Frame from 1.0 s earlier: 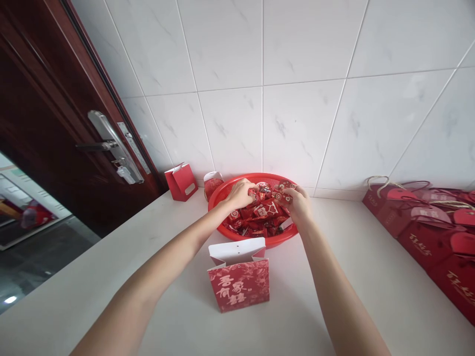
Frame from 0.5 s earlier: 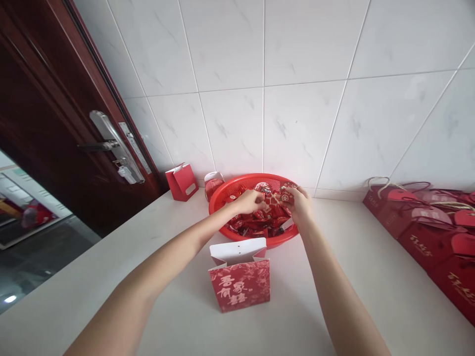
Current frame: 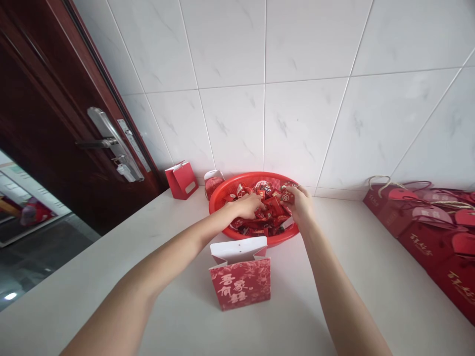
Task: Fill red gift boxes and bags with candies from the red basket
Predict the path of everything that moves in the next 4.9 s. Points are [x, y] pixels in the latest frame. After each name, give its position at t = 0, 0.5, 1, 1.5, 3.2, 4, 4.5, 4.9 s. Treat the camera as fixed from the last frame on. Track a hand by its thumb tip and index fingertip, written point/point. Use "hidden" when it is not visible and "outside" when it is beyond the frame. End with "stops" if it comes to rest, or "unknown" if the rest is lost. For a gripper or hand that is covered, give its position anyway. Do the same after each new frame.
right hand: [286, 188]/[289, 187] [287, 188]/[288, 186] [281, 188]/[285, 187] [273, 192]/[278, 186] [275, 193]/[279, 189] [277, 192]/[282, 188] stops

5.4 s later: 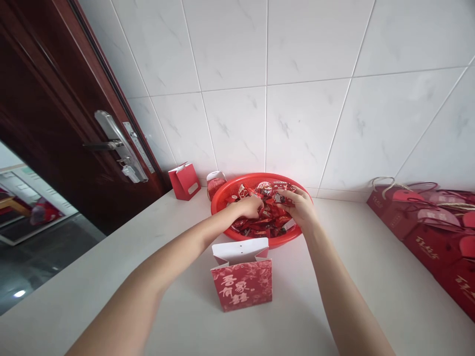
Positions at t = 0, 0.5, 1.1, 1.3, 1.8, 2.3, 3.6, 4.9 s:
left hand: [256, 217]/[259, 215] [260, 192]/[261, 195] [266, 185]/[265, 187] [269, 191]/[267, 184] [269, 194]/[270, 179] [227, 205]/[234, 207] [236, 197]/[244, 193] [247, 194]/[254, 191]

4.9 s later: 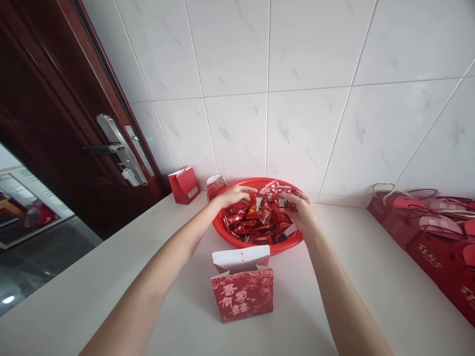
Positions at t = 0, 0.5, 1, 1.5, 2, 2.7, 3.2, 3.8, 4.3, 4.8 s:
handful of red wrapped candies: [283, 199] [282, 199] [282, 198] [281, 198] [281, 198] [282, 198] [289, 185] [281, 211] [278, 225] [271, 248]
small red and white wrapped candy: hidden hidden hidden [258, 203] [256, 197] [260, 193] [239, 194] [234, 221] [233, 237] hidden
right hand: [282, 194]/[286, 193] [281, 194]/[284, 192] [281, 194]/[284, 192] [281, 194]/[286, 192] [282, 194]/[286, 193] [281, 194]/[286, 192] [285, 185]/[290, 186] [271, 224]/[275, 207] [261, 238]/[269, 215] [259, 264]/[264, 239]

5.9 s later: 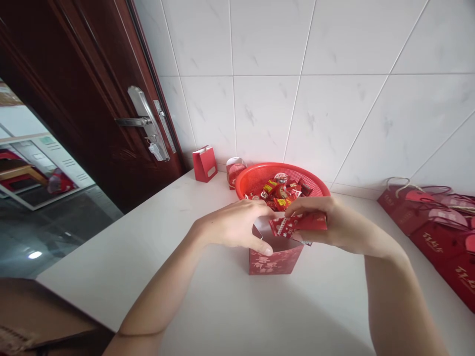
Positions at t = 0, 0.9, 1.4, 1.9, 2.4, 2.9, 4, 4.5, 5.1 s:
red floral paper gift bag: [274, 251] [274, 252] [274, 249] [274, 251] [274, 252] [274, 250] [304, 263] [308, 267] [311, 271]
handful of red wrapped candies: [297, 223] [303, 222] [311, 205] [289, 220] hidden hidden hidden hidden hidden
left hand: [273, 254]/[276, 225] [273, 253]/[278, 222] [274, 253]/[277, 222] [274, 253]/[277, 226] [270, 241]/[278, 224] [268, 226]/[274, 235] [292, 224]/[297, 226] [302, 240]/[292, 232] [307, 241]/[295, 249]
right hand: [293, 233]/[284, 223] [291, 226]/[284, 229] [287, 211]/[293, 201] [284, 221]/[285, 227] [286, 218]/[280, 223] [293, 231]/[289, 217] [331, 239]/[324, 240] [339, 241]/[333, 247] [336, 244]/[329, 244]

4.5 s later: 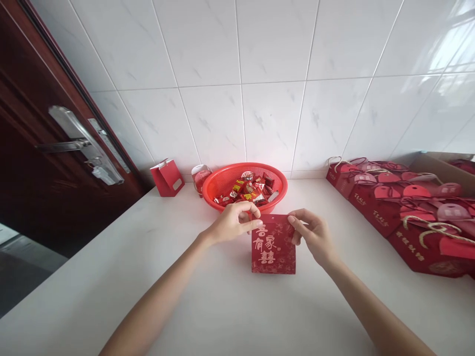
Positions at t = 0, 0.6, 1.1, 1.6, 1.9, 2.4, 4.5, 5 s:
red floral paper gift bag: [273, 244] [276, 247] [285, 246] [342, 245] outside outside hidden hidden
left hand: [263, 224]/[256, 220] [267, 223]/[261, 234] [278, 228]/[275, 229] [271, 243]/[271, 246] [275, 245]/[275, 251] [275, 247]/[275, 253] unknown
right hand: [287, 215]/[289, 222] [286, 218]/[285, 221] [293, 222]/[291, 226] [369, 230]/[364, 230] outside outside unknown

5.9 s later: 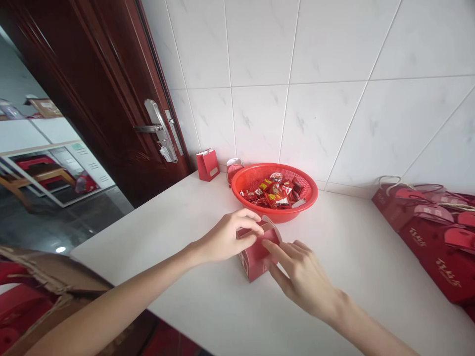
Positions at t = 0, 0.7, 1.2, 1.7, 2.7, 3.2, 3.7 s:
red gable gift box with cream label: [259, 254] [254, 250] [256, 242] [257, 238] [252, 208] stops
left hand: [254, 236]/[264, 237] [266, 238]/[265, 227] [254, 228]/[260, 219] [236, 226]/[248, 219] [294, 199]/[296, 190] [284, 194]/[284, 193] [261, 178]/[262, 179]
right hand: [270, 258]/[263, 249] [263, 237]/[263, 241] [277, 239]/[276, 241] [285, 234]/[281, 231] [274, 241]/[272, 243] [272, 244]/[270, 244] unknown

